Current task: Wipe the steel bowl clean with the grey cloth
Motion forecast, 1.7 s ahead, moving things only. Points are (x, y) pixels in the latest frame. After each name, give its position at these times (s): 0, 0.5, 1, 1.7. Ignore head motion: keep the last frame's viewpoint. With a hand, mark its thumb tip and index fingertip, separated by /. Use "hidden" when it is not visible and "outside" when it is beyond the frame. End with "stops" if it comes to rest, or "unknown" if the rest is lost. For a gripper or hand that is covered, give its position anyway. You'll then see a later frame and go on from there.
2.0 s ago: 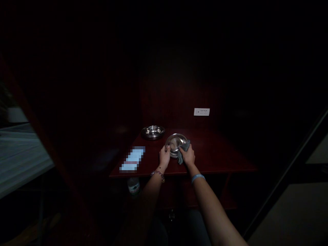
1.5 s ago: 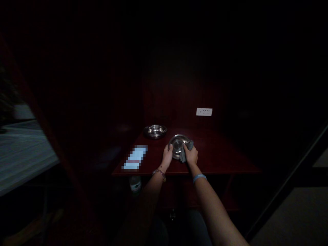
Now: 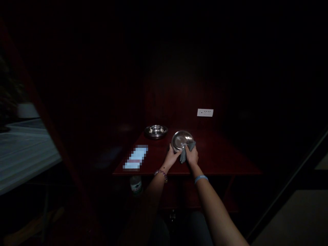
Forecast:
left hand: (182, 150)/(176, 142) (176, 147)/(175, 140) unknown

